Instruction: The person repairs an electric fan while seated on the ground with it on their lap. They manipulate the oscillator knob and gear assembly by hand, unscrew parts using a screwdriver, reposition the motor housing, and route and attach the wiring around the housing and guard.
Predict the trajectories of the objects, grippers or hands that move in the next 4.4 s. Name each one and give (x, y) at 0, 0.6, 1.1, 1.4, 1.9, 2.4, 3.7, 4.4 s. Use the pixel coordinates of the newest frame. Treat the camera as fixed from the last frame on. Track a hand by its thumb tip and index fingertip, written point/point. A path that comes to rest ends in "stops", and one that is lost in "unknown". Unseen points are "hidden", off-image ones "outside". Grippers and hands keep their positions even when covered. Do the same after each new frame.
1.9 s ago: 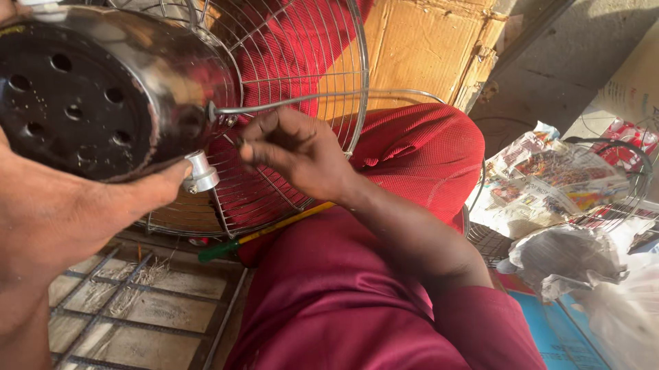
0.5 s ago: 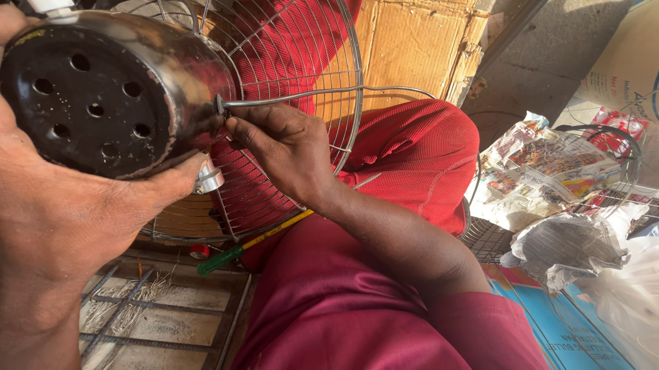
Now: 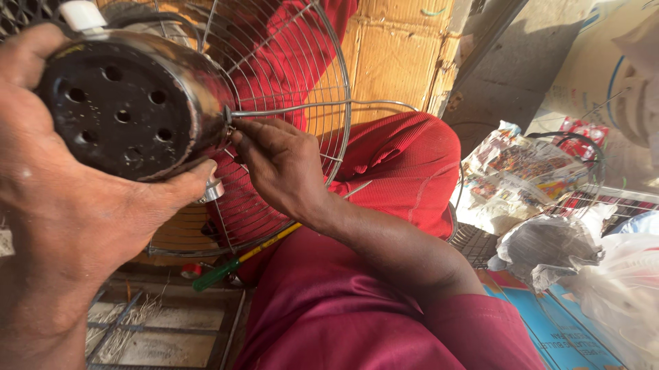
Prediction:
black electric fan with wire guard: (165, 103) (148, 100) (145, 101) (144, 100) (141, 100) (145, 100) (147, 98) (187, 74)
left hand: (213, 163)/(82, 53) (214, 146)/(60, 28) (216, 142)/(64, 21) (215, 139)/(65, 18) (220, 141)/(57, 12) (225, 145)/(65, 18) (216, 138)/(82, 11) outside
right hand: (236, 134)/(232, 119) (244, 118)/(243, 119) (245, 101)/(235, 107) (255, 103)/(241, 112) (258, 108)/(249, 120) (258, 101)/(245, 121) (252, 98)/(237, 111) (324, 26)/(336, 42)

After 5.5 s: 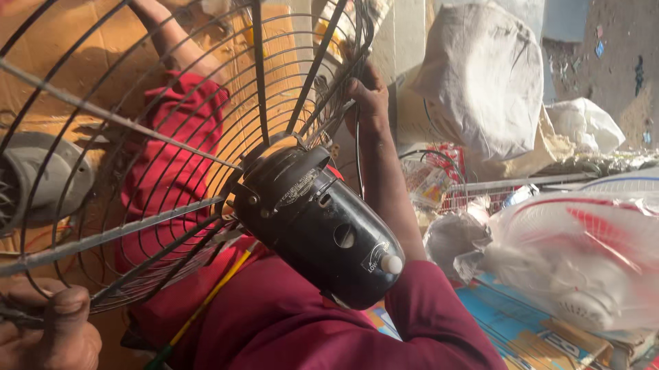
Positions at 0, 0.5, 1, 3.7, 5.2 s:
black electric fan with wire guard: (283, 190) (281, 233) (276, 212) (170, 200) hidden
small yellow-handled screwdriver: hidden hidden hidden (244, 34) (344, 201)
left hand: (88, 284)/(67, 305) (61, 360)/(56, 355) (19, 350)/(21, 349) (28, 347)/(0, 361) unknown
right hand: (346, 72)/(348, 33) (353, 85)/(352, 49) (352, 67)/(346, 37) (248, 45)/(247, 44) (359, 163)/(360, 155)

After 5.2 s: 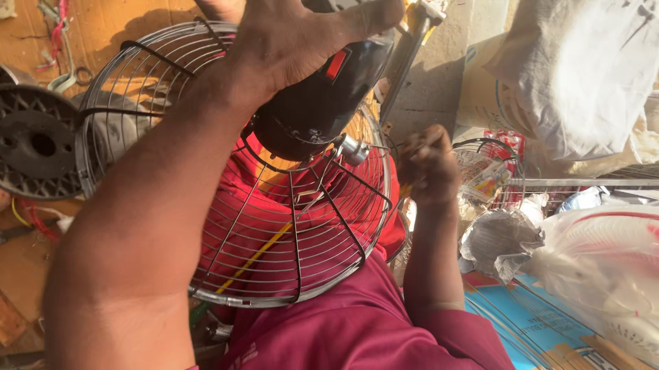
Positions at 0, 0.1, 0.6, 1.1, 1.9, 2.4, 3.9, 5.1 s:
black electric fan with wire guard: hidden (294, 121) (298, 124) (298, 123) (297, 126) (294, 128) (308, 128) (333, 133)
small yellow-handled screwdriver: (404, 191) (397, 199) (383, 194) (388, 153) (380, 138) hidden (416, 134) hidden
right hand: (422, 151)/(426, 143) (408, 160)/(409, 150) (379, 157)/(375, 138) (363, 114)/(382, 61) (347, 127)/(351, 60) (345, 98)/(343, 80) (383, 73)/(396, 36) (424, 119)/(422, 101)

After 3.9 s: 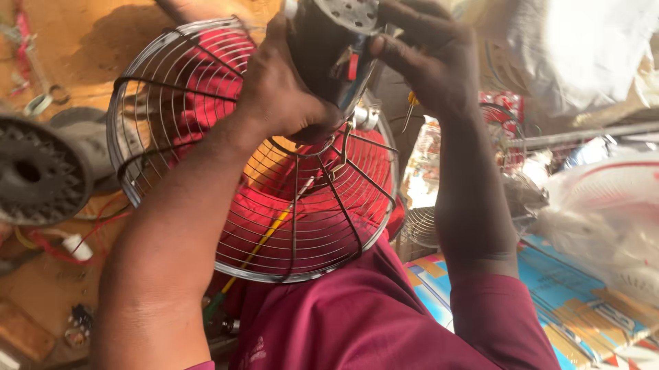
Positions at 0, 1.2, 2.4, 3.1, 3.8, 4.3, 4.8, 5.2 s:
black electric fan with wire guard: (304, 111) (329, 112) stops
small yellow-handled screwdriver: (411, 103) hidden hidden hidden hidden hidden hidden (488, 140)
left hand: (339, 113)/(301, 15) (389, 69)/(357, 24) (389, 76)/(362, 30) (390, 72)/(361, 30) (391, 65)/(367, 33) (387, 75)/(359, 30) (388, 75)/(358, 24) (391, 77)/(358, 22)
right hand: (371, 45)/(381, 5) (418, 87)/(415, 70) (357, 133)/(359, 121) (356, 131)/(362, 122) (353, 129)/(357, 120) (355, 124)/(359, 122) (372, 121)/(369, 125) (497, 141)/(503, 125)

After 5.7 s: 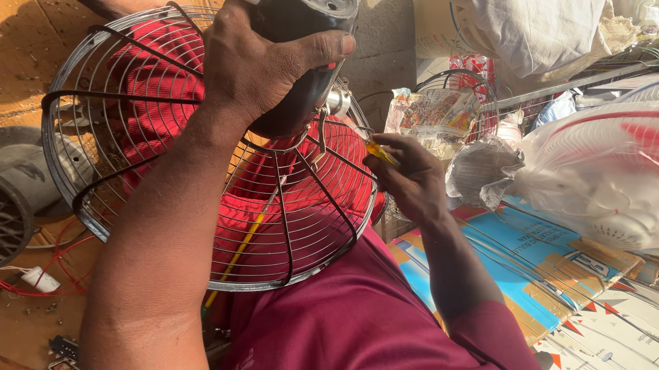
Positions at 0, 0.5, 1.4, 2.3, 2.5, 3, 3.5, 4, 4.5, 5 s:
black electric fan with wire guard: (280, 109) (282, 110) (281, 111) (279, 111) (279, 112) (279, 114) (278, 112) (270, 104) (269, 93) (225, 83)
small yellow-handled screwdriver: (375, 150) (369, 149) (356, 142) (349, 135) (352, 132) (350, 135) (350, 135) (368, 125) (381, 118) hidden
left hand: (343, 48)/(310, 9) (341, 59)/(301, 5) (342, 57)/(296, 3) (342, 58)/outside (342, 60)/(294, 2) (343, 60)/(290, 5) (340, 60)/(289, 3) (204, 37)/outside (224, 41)/(232, 51) (263, 118)/(251, 63)
right hand: (374, 163)/(376, 143) (362, 154)/(360, 137) (356, 135)/(350, 140) (346, 144)/(348, 141) (351, 134)/(356, 123) (352, 136)/(352, 139) (348, 141)/(352, 128) (381, 120)/(388, 116) (358, 113)/(355, 123) (337, 54)/(323, 53)

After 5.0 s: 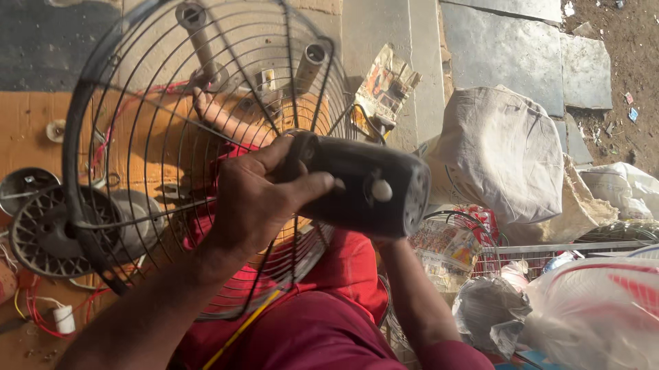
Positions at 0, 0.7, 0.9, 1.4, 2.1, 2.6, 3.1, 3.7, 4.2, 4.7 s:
black electric fan with wire guard: (299, 175) (330, 212) (328, 211) (320, 216) (326, 212) (328, 212) (324, 210) (326, 199) stops
small yellow-handled screwdriver: hidden hidden hidden (387, 240) (392, 240) (392, 236) (392, 235) (409, 245) (389, 237) (378, 240)
left hand: (325, 180)/(325, 157) (365, 247)/(349, 187) (348, 218)/(352, 193) (337, 207)/(341, 196) (337, 207)/(339, 194) (339, 242)/(341, 187) (340, 238)/(337, 184) (339, 232)/(339, 180) (342, 229)/(343, 176) (342, 227)/(341, 177)
right hand: (363, 176)/(354, 176) (359, 219)/(346, 218) (363, 217)/(348, 216) (381, 267)/(380, 253) (389, 261)/(378, 241) (392, 254)/(376, 239) (391, 250)/(376, 237) (411, 254)/(408, 238) (385, 242)/(381, 229) (371, 241)/(370, 240)

